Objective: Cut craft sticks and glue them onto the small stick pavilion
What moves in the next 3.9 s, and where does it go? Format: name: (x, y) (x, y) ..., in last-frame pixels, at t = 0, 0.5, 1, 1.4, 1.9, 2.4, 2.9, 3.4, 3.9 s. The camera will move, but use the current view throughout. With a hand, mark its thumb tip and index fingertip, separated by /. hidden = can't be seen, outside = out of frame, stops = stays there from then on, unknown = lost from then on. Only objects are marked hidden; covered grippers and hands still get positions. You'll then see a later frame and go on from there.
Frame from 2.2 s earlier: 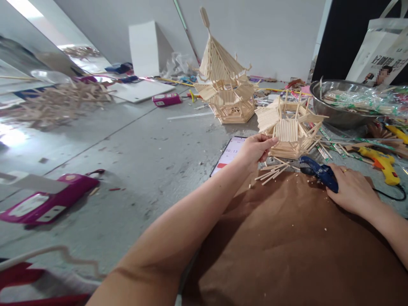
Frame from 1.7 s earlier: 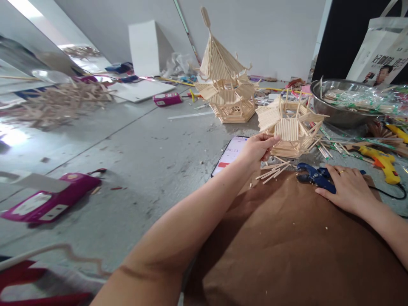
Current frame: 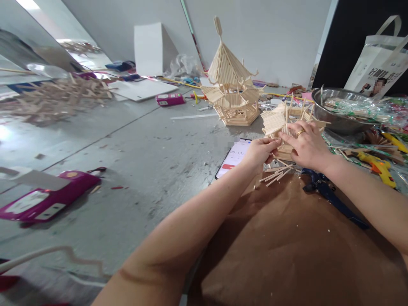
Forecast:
yellow hot glue gun: (377, 164) (377, 164) (377, 164) (377, 164) (378, 164) (394, 142) (376, 118) (303, 121) (300, 121)
short wooden craft stick: (278, 137) (278, 136) (279, 136) (280, 134) (279, 138) (281, 142) (296, 161) (302, 166) (302, 166)
left hand: (283, 140)/(279, 148) (280, 142)/(279, 149) (282, 140)/(276, 147) (280, 141)/(276, 148) (279, 142)/(276, 150) (279, 148)/(279, 153) (291, 165)/(288, 167) (295, 170)/(289, 174) (295, 170)/(289, 173)
right hand: (290, 149)/(279, 134) (291, 150)/(280, 134) (294, 149)/(283, 131) (363, 149)/(366, 153) (380, 168)/(388, 165) (395, 153)/(401, 144) (363, 139)/(360, 132) (309, 136)/(310, 128) (307, 136)/(310, 129)

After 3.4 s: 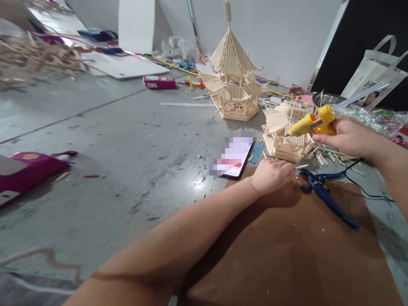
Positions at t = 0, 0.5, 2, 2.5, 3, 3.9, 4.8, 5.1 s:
yellow hot glue gun: (314, 123) (310, 124) hidden (351, 149) (346, 151) (349, 150) (354, 148) (354, 148)
short wooden craft stick: (301, 167) (301, 167) (298, 160) (293, 152) (293, 153) (294, 153) (290, 149) (283, 142)
left hand: (295, 170)/(288, 174) (295, 170)/(288, 173) (294, 163)/(292, 166) (291, 158)/(288, 161) (291, 159)/(289, 161) (292, 159)/(290, 161) (289, 155)/(287, 159) (284, 147)/(281, 153)

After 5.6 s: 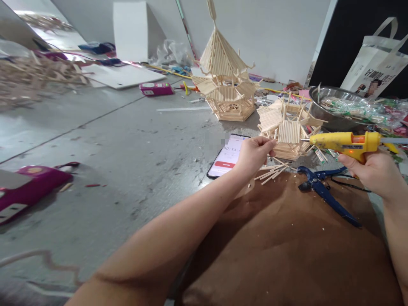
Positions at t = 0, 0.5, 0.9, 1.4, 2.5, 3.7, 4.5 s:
right hand: (338, 156)/(340, 160) (338, 157)/(344, 164) (337, 158)/(344, 168) (337, 158)/(343, 165) (336, 158)/(336, 156) (334, 158)/(334, 153) (334, 159)/(333, 150)

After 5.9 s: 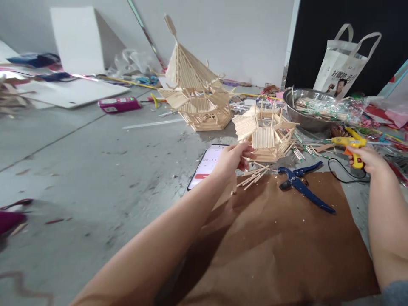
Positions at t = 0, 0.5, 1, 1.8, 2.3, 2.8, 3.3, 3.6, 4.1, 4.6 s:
yellow hot glue gun: (352, 146) (346, 154) stops
left hand: (250, 143)/(253, 151) (252, 142)/(257, 152) (252, 139)/(256, 149) (251, 145)/(253, 143) stops
right hand: (346, 146)/(348, 150) (347, 140)/(352, 147) (277, 120)/(275, 115) (270, 123)/(268, 122) (270, 123)/(268, 121) (270, 124)/(268, 122) (271, 124)/(267, 122) (271, 125)/(267, 122) (271, 124)/(268, 120) (276, 137)/(274, 140)

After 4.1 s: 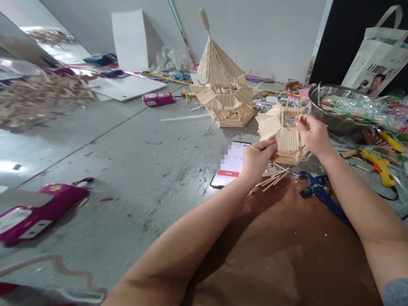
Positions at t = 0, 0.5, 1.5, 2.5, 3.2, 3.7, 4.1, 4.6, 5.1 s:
blue cutting pliers: (319, 191) (319, 191) (319, 191) (319, 191) (328, 196) (322, 203) (323, 208) stops
short wooden craft stick: hidden hidden hidden hidden hidden hidden hidden (281, 170) (277, 147)
left hand: (278, 144)/(278, 143) (276, 145)/(277, 141) (276, 144)/(279, 141) (275, 154)/(278, 152) (289, 213)/(285, 218) (292, 227)/(285, 229) (281, 183)/(277, 186) (276, 179)/(275, 180) (279, 154)/(278, 156)
right hand: (297, 124)/(294, 120) (301, 139)/(299, 141) (284, 150)/(275, 144) (322, 162)/(316, 159) (328, 202)/(316, 184) (321, 214)/(313, 194) (327, 179)/(323, 178) stops

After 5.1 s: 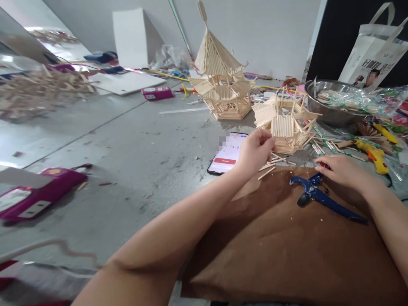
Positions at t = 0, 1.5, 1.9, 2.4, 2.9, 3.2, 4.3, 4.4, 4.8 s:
short wooden craft stick: (271, 133) (269, 133) (268, 132) (268, 132) (268, 133) (268, 130) (290, 171) (290, 170) (289, 161)
thin wooden craft stick: hidden hidden hidden hidden hidden hidden (336, 140) (330, 138) (297, 154)
left hand: (273, 140)/(272, 142) (271, 139)/(272, 142) (273, 139)/(272, 142) (272, 139)/(272, 142) (275, 138)/(273, 142) (266, 137)/(267, 142) (285, 173)/(283, 178) (285, 170)/(282, 174) (301, 162)/(306, 162)
right hand: (318, 167)/(316, 166) (317, 168)/(315, 166) (317, 168)/(315, 166) (316, 168)/(315, 166) (319, 166)/(317, 164) (336, 151)/(334, 151) (340, 147)/(340, 150) (333, 146)/(334, 152) (299, 165)/(302, 171)

